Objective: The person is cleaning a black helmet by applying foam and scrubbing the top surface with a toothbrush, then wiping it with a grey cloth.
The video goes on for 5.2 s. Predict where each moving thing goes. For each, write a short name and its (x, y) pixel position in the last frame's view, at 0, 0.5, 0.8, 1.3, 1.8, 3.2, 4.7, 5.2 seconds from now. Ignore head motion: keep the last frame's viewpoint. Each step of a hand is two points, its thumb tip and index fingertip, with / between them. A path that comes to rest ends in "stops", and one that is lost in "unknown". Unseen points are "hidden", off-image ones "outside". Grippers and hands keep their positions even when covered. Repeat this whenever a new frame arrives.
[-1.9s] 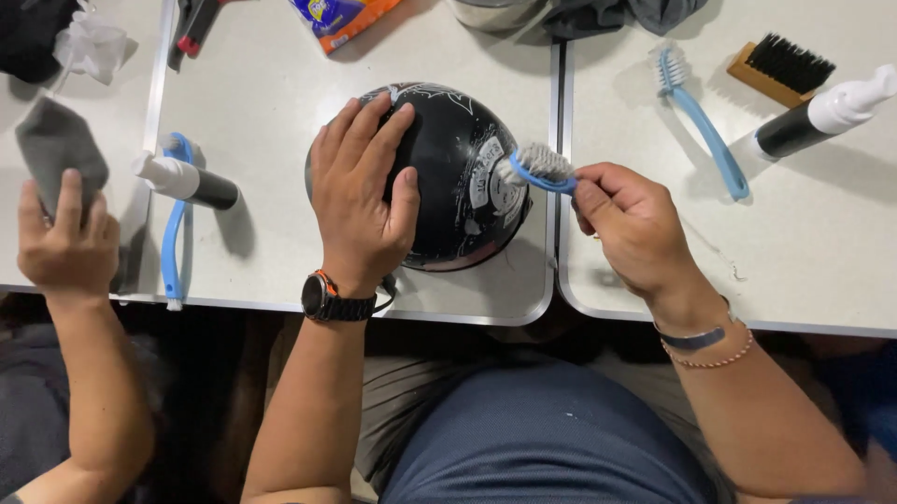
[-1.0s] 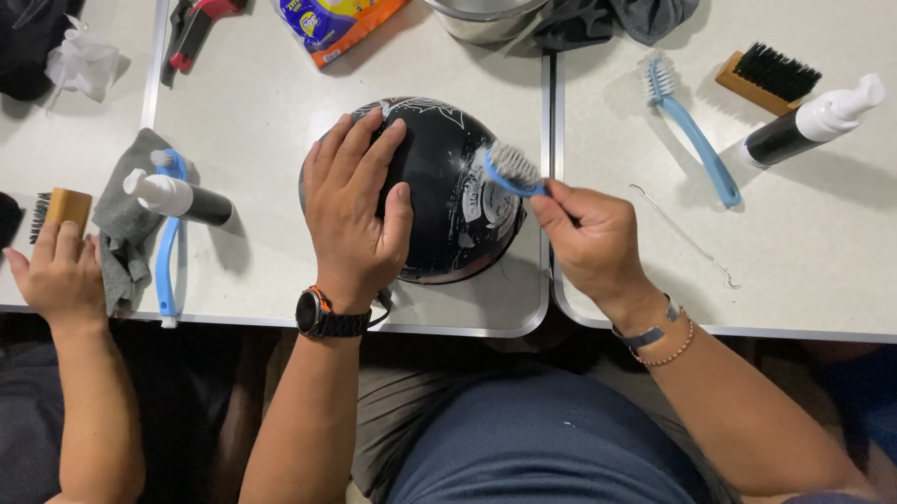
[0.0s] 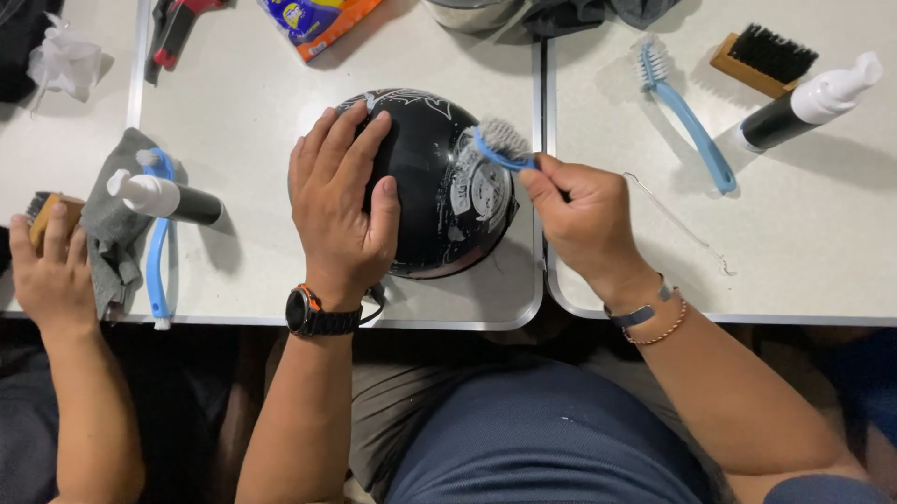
blue scrub brush with curved handle: (540, 168) (542, 182) (543, 183) (541, 215) (539, 218) (543, 201) (547, 167) (538, 191)
right hand: (524, 180)/(517, 196) (523, 193)/(519, 202) (522, 198)/(536, 234) (519, 216)/(511, 207) (517, 218)/(512, 222) (519, 209)/(506, 201) (528, 174)/(526, 185) (521, 181)/(512, 177)

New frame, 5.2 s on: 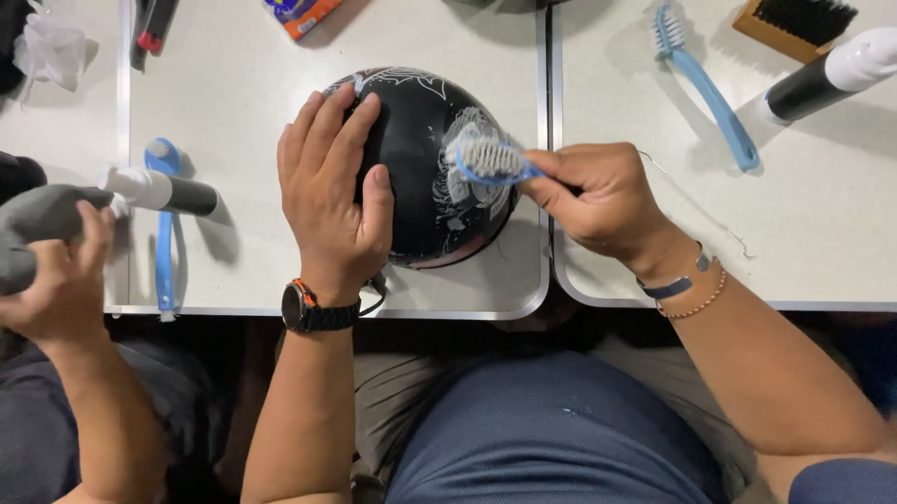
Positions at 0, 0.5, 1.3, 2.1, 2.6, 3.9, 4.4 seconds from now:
blue scrub brush with curved handle: (544, 172) (553, 183) (558, 162) (563, 150) (564, 143) (544, 155) (553, 155)
right hand: (526, 162)/(516, 158) (521, 180)/(506, 169) (525, 170)/(514, 176) (528, 168)/(512, 172) (522, 158)/(510, 166) (529, 142)/(518, 129) (540, 147)/(531, 136)

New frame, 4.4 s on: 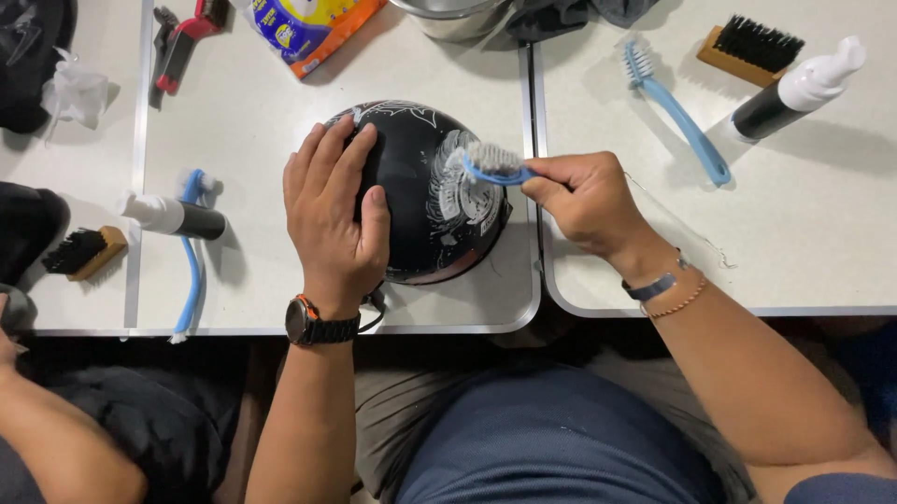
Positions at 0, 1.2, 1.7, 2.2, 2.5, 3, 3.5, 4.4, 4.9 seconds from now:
blue scrub brush with curved handle: (538, 178) (538, 207) (542, 205) (540, 205) (535, 199) (545, 200) (535, 207) (529, 199) (534, 199)
right hand: (526, 171)/(517, 161) (521, 217)/(513, 226) (522, 221)/(515, 237) (515, 221)/(512, 227) (512, 220)/(512, 235) (520, 224)/(519, 231) (513, 225)/(527, 248) (498, 202)/(489, 200) (501, 198)/(484, 188)

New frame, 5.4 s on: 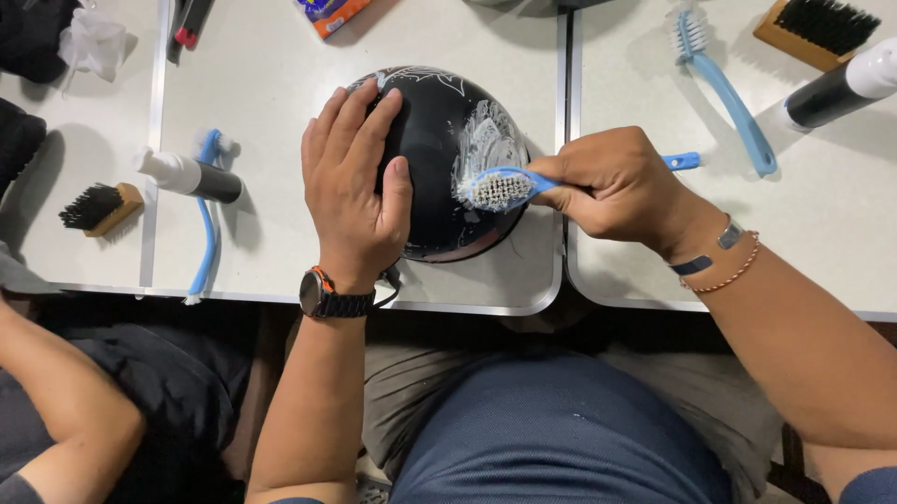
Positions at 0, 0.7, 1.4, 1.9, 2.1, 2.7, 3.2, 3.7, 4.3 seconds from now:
blue scrub brush with curved handle: (566, 178) (573, 143) (555, 171) (555, 182) (558, 176) (557, 176) (555, 194) (558, 148) (566, 140)
right hand: (529, 172)/(519, 175) (526, 164)/(522, 167) (521, 185)/(536, 193) (539, 189)/(545, 199) (536, 172)/(569, 186) (529, 198)/(558, 198) (535, 197)/(552, 206) (534, 180)/(546, 193) (544, 170)/(553, 189)

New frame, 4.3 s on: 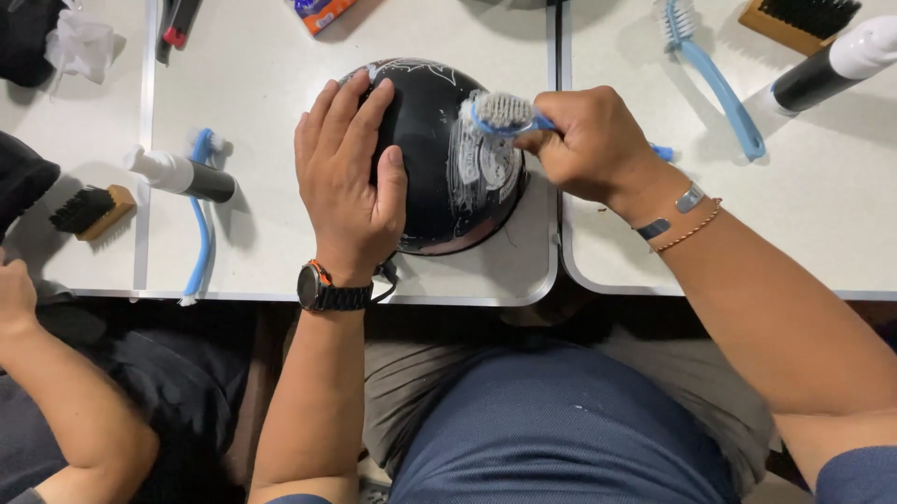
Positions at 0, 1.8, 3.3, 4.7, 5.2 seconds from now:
blue scrub brush with curved handle: (558, 125) (669, 163) stops
grey cloth: hidden outside (554, 78) (530, 105) hidden
black helmet with white decals: (413, 157) (402, 150) (417, 154) (431, 150) (431, 151)
right hand: (537, 158)/(546, 176) outside (512, 43)/(493, 47) (457, 136)/(454, 101) unknown

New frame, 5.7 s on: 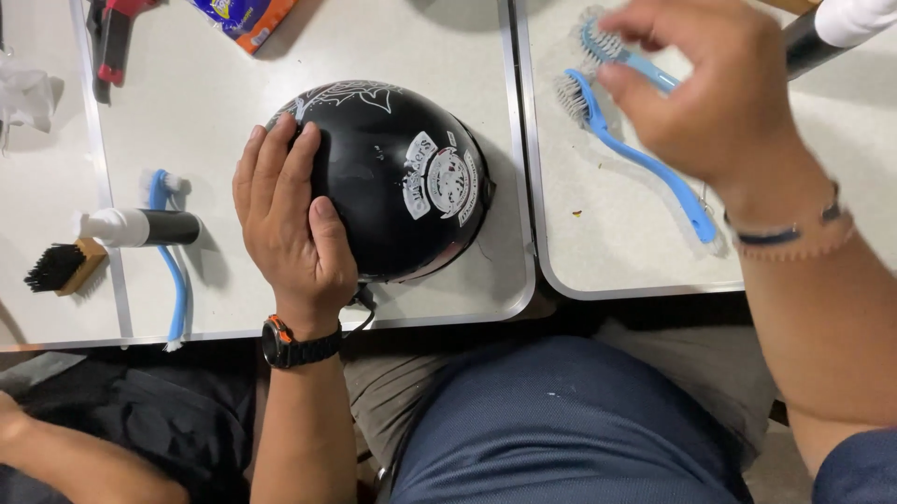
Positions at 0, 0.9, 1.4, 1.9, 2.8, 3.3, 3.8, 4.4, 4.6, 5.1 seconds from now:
black helmet with white decals: (378, 181) (386, 173) (388, 172) (387, 174) (406, 201) (410, 207) stops
left hand: (316, 197)/(312, 130) (318, 195)/(313, 128) (320, 194)/(315, 129) (319, 194)/(313, 128) (345, 201)/(371, 135) (343, 197)/(362, 156) (330, 200)/(346, 156) (330, 199)/(340, 167) (330, 202)/(343, 158) (332, 199)/(341, 169)

